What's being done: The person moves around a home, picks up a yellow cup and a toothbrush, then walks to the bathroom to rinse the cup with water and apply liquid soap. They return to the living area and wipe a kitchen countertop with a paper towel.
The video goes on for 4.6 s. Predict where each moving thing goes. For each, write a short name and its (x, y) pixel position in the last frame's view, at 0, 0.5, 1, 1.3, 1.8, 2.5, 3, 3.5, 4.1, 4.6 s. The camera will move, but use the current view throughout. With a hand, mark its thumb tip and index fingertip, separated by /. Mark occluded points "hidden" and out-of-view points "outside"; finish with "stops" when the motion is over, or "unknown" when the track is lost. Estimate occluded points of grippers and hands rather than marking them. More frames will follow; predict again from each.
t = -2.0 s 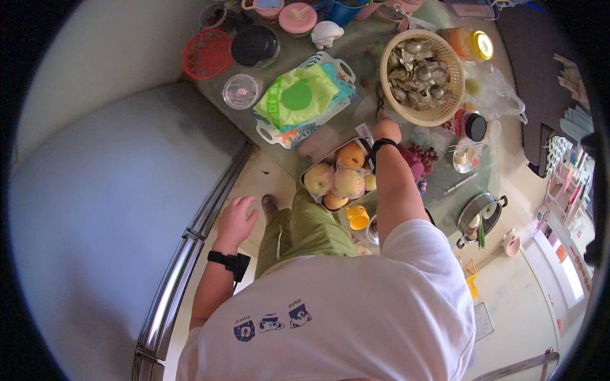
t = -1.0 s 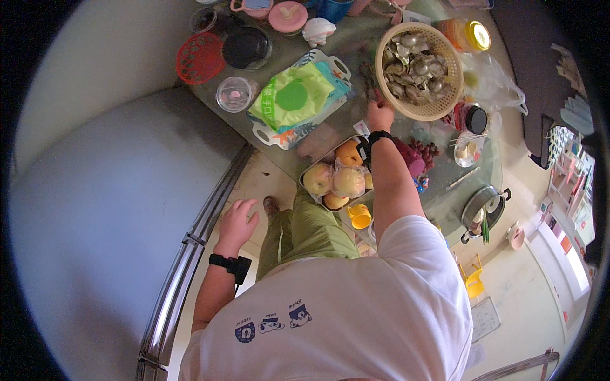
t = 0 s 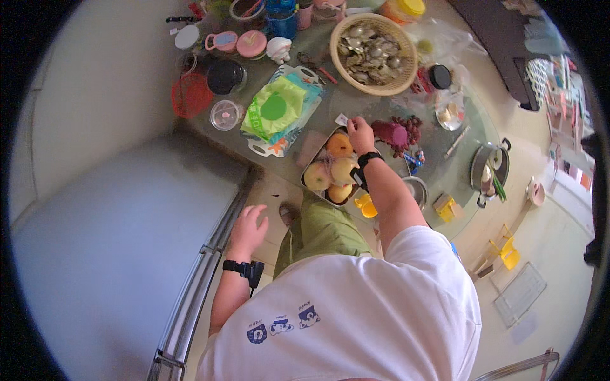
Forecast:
metal tray of fruit: (334, 169) (334, 169) (334, 169) (334, 169) (334, 169) (334, 169) (334, 169) (331, 159) (323, 157) (326, 160)
small white tube: (342, 120) (342, 120) (342, 120) (342, 120) (342, 120) (342, 120) (342, 120) (342, 120) (347, 121) (358, 116)
left hand: (265, 219)/(262, 206) (267, 255)/(266, 242) (319, 277)/(324, 266) (352, 287)/(358, 279) (343, 288)/(347, 277) (296, 217)/(296, 208) (308, 146)/(307, 140) (296, 153)/(292, 149) (294, 156)/(295, 148) (297, 147)/(298, 142)
right hand: (348, 121)/(351, 122) (362, 214)/(366, 210) (384, 263)/(385, 262) (393, 270)/(396, 267) (391, 270)/(399, 263) (383, 245)/(383, 240) (363, 181)/(371, 175) (347, 173)/(351, 170) (345, 128)/(348, 131) (347, 134)/(355, 127)

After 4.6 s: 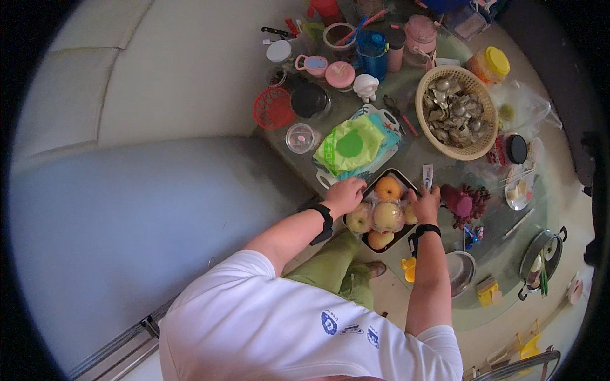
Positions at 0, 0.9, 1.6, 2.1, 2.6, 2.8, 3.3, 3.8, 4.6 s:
metal tray of fruit: (383, 212) (384, 225) (380, 211) (382, 212) stops
small white tube: (427, 176) (349, 148) (282, 35) hidden hidden hidden hidden hidden hidden
magenta bottle: (457, 202) (457, 202) (457, 202) (457, 202) (457, 202) (457, 202) (457, 202) (455, 202) (384, 128)
left hand: (359, 191)/(362, 187) (340, 142)/(337, 140) (274, 40)/(273, 43) (320, 64)/(315, 57) (351, 179)/(350, 171) (350, 191)/(350, 184) (386, 216)/(386, 206) (445, 208)/(459, 181) (375, 137)/(368, 106)
right hand: (411, 192)/(421, 187) (402, 237)/(405, 220) (404, 215)/(403, 202) (401, 221)/(401, 211) (396, 246)/(396, 238) (401, 262)/(402, 256) (414, 295)/(416, 293) (410, 303)/(409, 301) (420, 276)/(420, 274)

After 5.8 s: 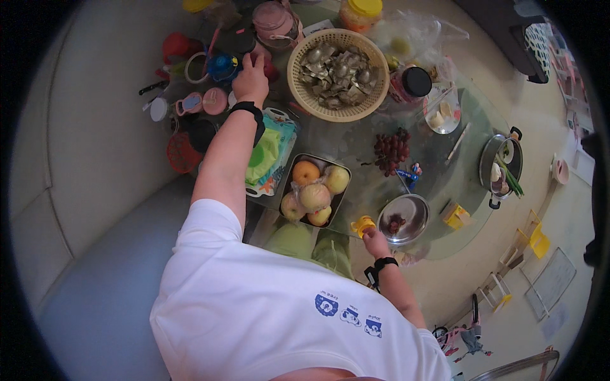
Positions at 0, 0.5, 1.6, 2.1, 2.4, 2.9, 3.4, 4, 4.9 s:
yellow duck cup: (364, 226) (363, 226) (362, 226) (361, 223) (359, 224) (358, 221) (358, 221) (356, 221) (334, 204)
metal tray of fruit: (315, 191) (315, 191) (315, 191) (315, 191) (315, 191) (304, 183) (312, 168) (320, 172) (320, 172)
beige basket of shellfish: (337, 75) (338, 75) (325, 90) stops
round steel bowl: (403, 219) (403, 219) (403, 219) (403, 219) (403, 219) (403, 219) (403, 219) (403, 217) (367, 221)
left hand: (260, 76)/(259, 56) (307, 107)/(291, 92) (284, 110)/(268, 96) (302, 146)/(302, 132) (326, 191)/(326, 185) (299, 212)/(293, 219) (303, 201)/(301, 197) (344, 231)/(344, 221) (329, 220)/(325, 218)
right hand: (364, 235)/(365, 233) (361, 234)/(363, 231) (361, 238)/(363, 235) (359, 234)/(360, 231) (363, 240)/(362, 237) (380, 253)/(380, 251) (384, 253)/(385, 250) (406, 233)/(412, 233) (404, 205)/(408, 202)

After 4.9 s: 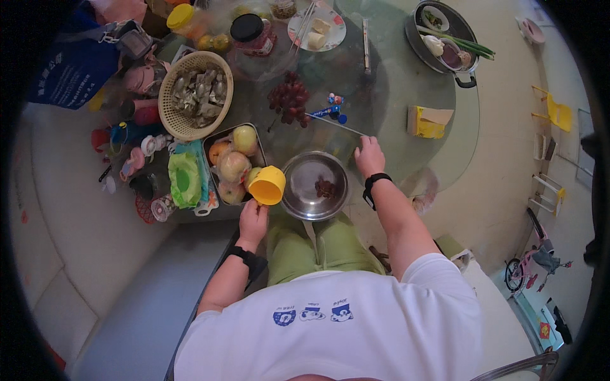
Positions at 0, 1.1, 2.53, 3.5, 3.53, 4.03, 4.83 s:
yellow duck cup: (268, 186) (275, 158) (365, 203) (505, 265) (508, 265) (544, 242) (516, 301)
blue strap keychain with charm: (332, 110) (328, 112) (422, 286) (475, 311) (476, 310) (512, 275) (479, 298)
thin metal stick: (335, 125) (371, 73) (371, 73) hidden hidden hidden hidden
left hand: (265, 204)/(263, 203) (272, 175)/(269, 178) (345, 230)/(337, 223) (500, 282)/(497, 276) (503, 281)/(501, 275) (549, 248)/(549, 241) (526, 297)/(525, 295)
right hand: (358, 147)/(362, 141) (340, 121)/(337, 111) (414, 280)/(425, 276) (466, 306)/(469, 303) (467, 304)/(470, 302) (503, 274)/(504, 273) (472, 296)/(471, 295)

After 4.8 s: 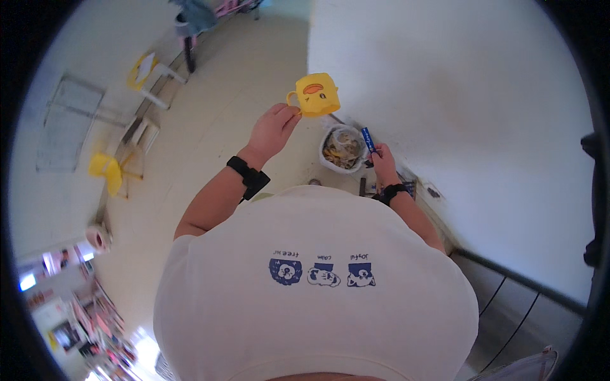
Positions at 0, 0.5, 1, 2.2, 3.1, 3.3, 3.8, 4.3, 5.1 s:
yellow duck cup: (316, 94) (384, 89) (389, 106) (234, 3) outside outside outside outside outside
blue strap keychain with charm: (369, 144) (399, 182) (397, 123) (292, 47) outside outside outside outside outside
left hand: (298, 116)/(296, 112) (362, 91)/(368, 86) (362, 103)/(369, 101) (221, 13)/(226, 20) outside outside outside outside outside
right hand: (373, 154)/(373, 148) (397, 190)/(400, 186) (400, 136)/(403, 129) (296, 51)/(297, 50) outside outside outside outside outside

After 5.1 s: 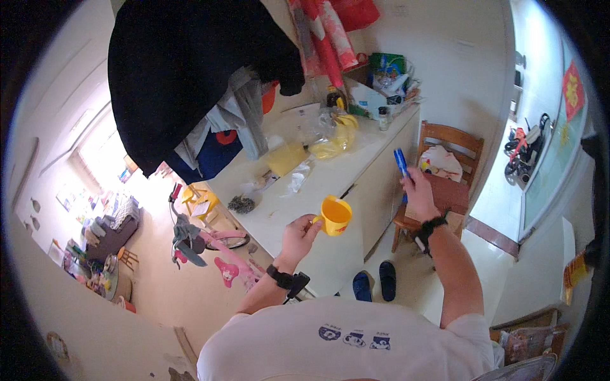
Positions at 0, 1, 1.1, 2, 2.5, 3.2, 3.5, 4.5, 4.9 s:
yellow duck cup: (335, 215) (354, 200) (365, 202) (521, 272) (547, 302) (561, 256) (574, 264) hidden hidden
blue strap keychain with charm: (401, 166) (370, 146) (386, 149) hidden hidden hidden hidden hidden hidden
left hand: (319, 224)/(316, 221) (344, 212)/(341, 212) (354, 211)/(352, 211) (505, 268)/(502, 268) (539, 296)/(538, 292) (554, 249)/(552, 248) (569, 255)/(567, 256) unknown
right hand: (406, 179)/(406, 171) (376, 156)/(374, 152) (391, 161)/(390, 156) (561, 324)/(565, 321) unknown

